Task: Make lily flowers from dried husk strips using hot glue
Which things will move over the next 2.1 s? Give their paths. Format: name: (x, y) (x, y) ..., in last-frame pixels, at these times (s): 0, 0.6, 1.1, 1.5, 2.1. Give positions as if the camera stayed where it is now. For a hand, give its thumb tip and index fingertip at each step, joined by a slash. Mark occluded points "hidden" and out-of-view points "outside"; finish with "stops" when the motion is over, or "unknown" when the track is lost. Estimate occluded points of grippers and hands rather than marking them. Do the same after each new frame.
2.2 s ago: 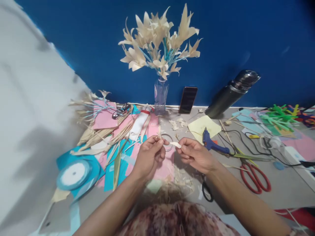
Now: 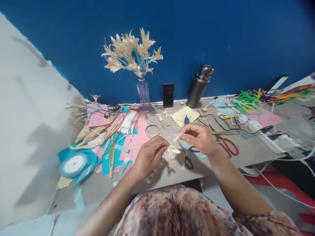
small dried husk flower: (171, 151) (179, 155) (175, 129) (178, 129) (175, 128)
pale dried husk petal: (176, 151) (184, 153) (183, 134) (182, 136) hidden
left hand: (166, 147)/(169, 150) (172, 151)/(176, 154) (181, 134)/(178, 137) (182, 133)/(178, 135) (178, 130)/(174, 133)
right hand: (179, 137)/(181, 137) (187, 139)/(187, 141) (185, 137)/(182, 138) (184, 140)/(183, 140) (185, 136)/(184, 135)

